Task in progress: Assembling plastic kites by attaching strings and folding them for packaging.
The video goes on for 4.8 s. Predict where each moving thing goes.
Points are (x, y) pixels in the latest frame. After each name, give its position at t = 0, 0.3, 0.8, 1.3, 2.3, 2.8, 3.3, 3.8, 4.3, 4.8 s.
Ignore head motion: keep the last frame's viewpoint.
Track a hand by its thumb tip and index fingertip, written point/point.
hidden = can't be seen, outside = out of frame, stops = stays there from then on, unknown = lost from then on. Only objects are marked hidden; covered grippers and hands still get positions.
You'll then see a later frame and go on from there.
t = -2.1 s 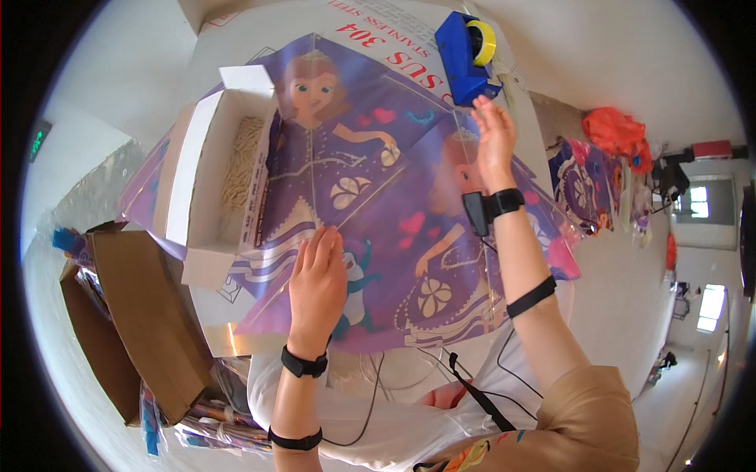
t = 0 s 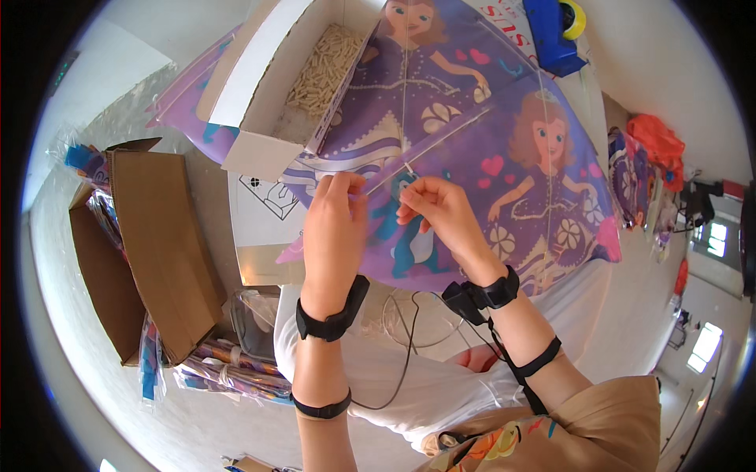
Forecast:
purple princess kite: (520, 195) (522, 194) (523, 192) (523, 193) (536, 209) (528, 198) (538, 206) (524, 203) (535, 210) (504, 202)
left hand: (356, 197)/(354, 177) (365, 205)/(362, 187) (365, 209)/(369, 178) (370, 209)/(380, 178) (394, 200)/(377, 181) (422, 212)/(386, 174) (451, 288)/(448, 264) (440, 284)/(412, 267) (417, 278)/(414, 271) (329, 270)/(320, 261)
right hand: (404, 190)/(406, 202) (400, 189)/(401, 197) (395, 188)/(398, 199) (398, 192)/(396, 204) (527, 291)/(521, 294) (559, 317)/(553, 313) (582, 250)/(576, 251) (592, 265)/(587, 255) (610, 239)/(609, 230) (615, 192)/(611, 180)

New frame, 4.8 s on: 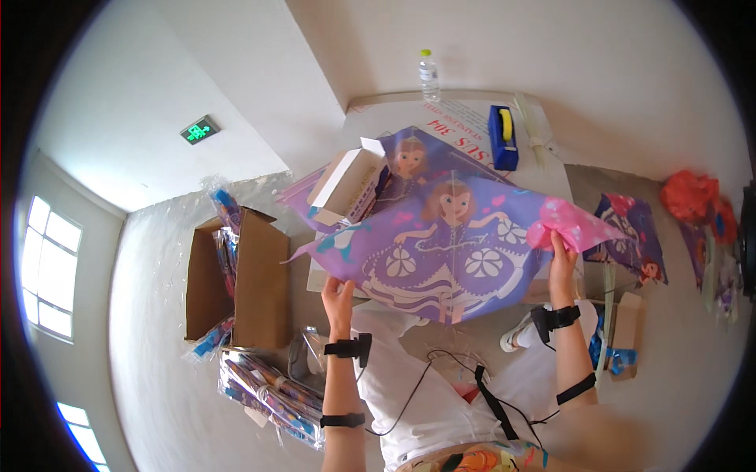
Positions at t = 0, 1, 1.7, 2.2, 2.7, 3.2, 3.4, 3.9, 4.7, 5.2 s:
purple princess kite: (446, 248) (440, 234) (414, 202) (417, 195) (423, 204) (421, 200) (418, 200) (422, 202) (417, 200) (415, 198)
white cardboard box of small connectors: (350, 184) (310, 151) (350, 284) (354, 287) (360, 288) (358, 302) (358, 304) (361, 297) (371, 299) (373, 299)
left hand: (354, 278)/(351, 275) (314, 187)/(309, 190) (348, 327)/(343, 327) (348, 330)/(344, 328) (352, 335)/(345, 337) (355, 349)/(351, 348) (358, 352)/(354, 349) (356, 346)/(348, 349) (365, 352)/(360, 348) (362, 352)/(353, 350)
right hand: (558, 235)/(557, 229) (520, 249)/(519, 245) (477, 215)/(476, 209) (536, 208)/(531, 209) (532, 218)/(549, 215) (541, 200)/(547, 184) (516, 214)/(518, 198) (548, 198)/(555, 188) (502, 205)/(512, 183) (491, 203)/(502, 182)

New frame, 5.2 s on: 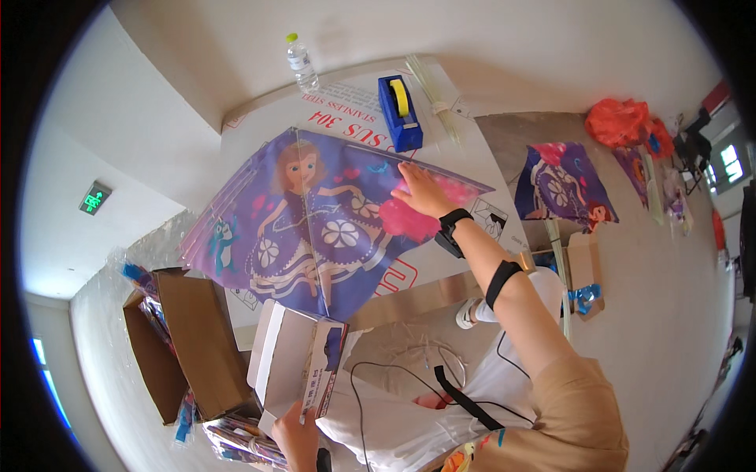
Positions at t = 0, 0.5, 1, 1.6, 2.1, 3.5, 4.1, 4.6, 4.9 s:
purple princess kite: (307, 216) (309, 219) (312, 221) (286, 192) (272, 177) (340, 149) stops
stack of purple princess kites: (307, 216) (309, 219) (309, 222) (284, 193) (270, 177) (340, 149) stops
white cardboard box of small connectors: (298, 360) (295, 358) (282, 363) (286, 348) (302, 309) (296, 173) stops
left hand: (312, 410)/(304, 412) (313, 410)/(305, 411) (318, 408)/(310, 408) (322, 396)/(319, 394) (325, 367)/(325, 365) (306, 270)/(295, 242) (368, 366)/(364, 351) (379, 366)/(379, 354) (380, 369)/(379, 357)
right hand: (397, 192)/(403, 163) (440, 190)/(451, 175) (438, 190)/(442, 176) (400, 170)/(399, 169) (392, 156)/(383, 137) (566, 236)/(573, 234) (559, 219)/(557, 207) (565, 215)/(564, 215) (567, 214)/(567, 214)

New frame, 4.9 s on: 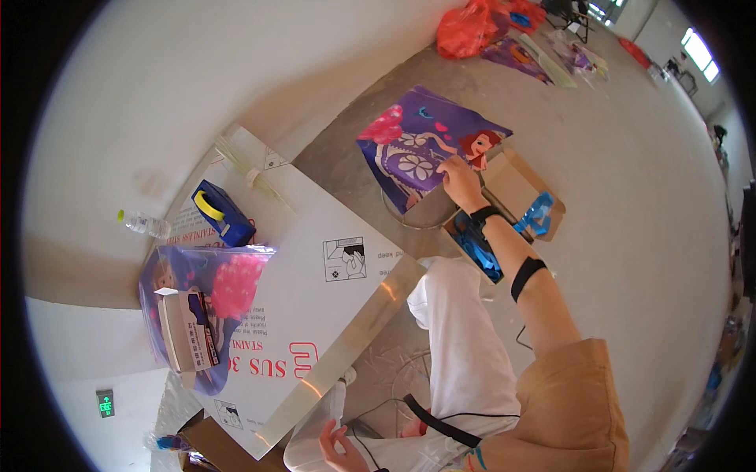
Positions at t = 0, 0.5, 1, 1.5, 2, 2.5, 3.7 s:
left hand: (339, 435)/(333, 426) (353, 430)/(353, 424) (361, 431)/(357, 420) (363, 428)/(364, 420) stops
right hand: (441, 174)/(440, 175) (436, 175)/(441, 183) (437, 183)/(436, 186) (450, 179)/(444, 181) (441, 165)/(451, 165) (446, 174)/(448, 174) (428, 174)/(423, 177)

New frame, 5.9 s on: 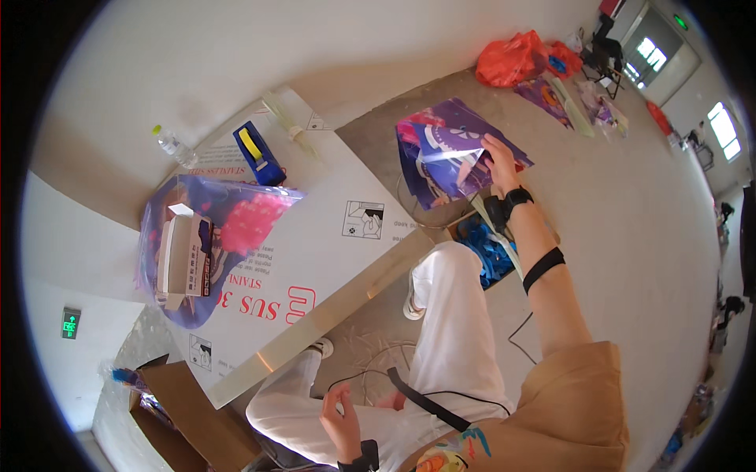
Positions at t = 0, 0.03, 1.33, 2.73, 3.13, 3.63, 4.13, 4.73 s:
folded purple princess kite sheet: (458, 147) (460, 146) (348, 303) (284, 435) (302, 429) (310, 421) (313, 419) (311, 430)
left hand: (342, 394)/(346, 389) (342, 395)/(345, 391) (290, 362)/(289, 349) (369, 418)/(350, 409) (366, 423)/(344, 414) (298, 441)/(271, 433) (303, 446)/(276, 440) (313, 442)/(285, 439)
right hand: (483, 135)/(480, 129) (485, 134)/(481, 128) (417, 327)/(421, 319) (297, 445)/(282, 434) (311, 423)/(303, 418) (323, 396)/(317, 389) (329, 391)/(322, 384) (329, 445)/(301, 441)

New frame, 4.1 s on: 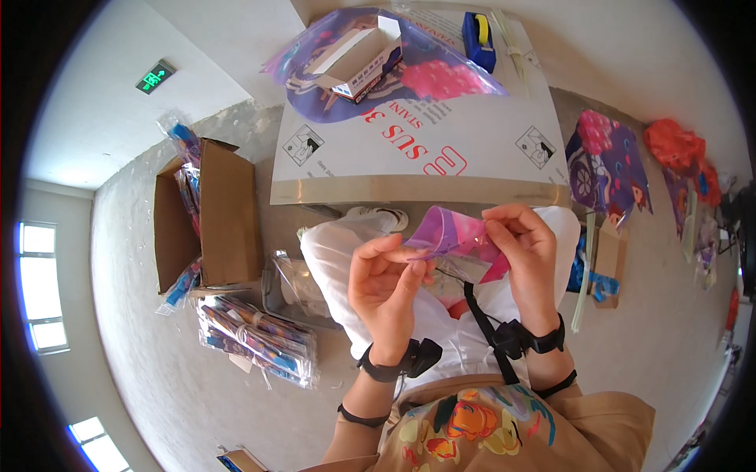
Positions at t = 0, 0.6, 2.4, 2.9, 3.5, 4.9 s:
folded purple princess kite sheet: (455, 240) (459, 243) (457, 254) (454, 259) (446, 257) (445, 246)
left hand: (416, 262)/(392, 236) (441, 261)/(413, 238) (459, 274)/(457, 264) (460, 276)/(442, 257) (443, 275)/(428, 260) (443, 277)/(423, 261)
right hand: (489, 225)/(486, 216) (454, 275)/(446, 244) (466, 258)/(468, 254) (466, 263)/(465, 261) (452, 276)/(457, 258) (455, 275)/(456, 265)

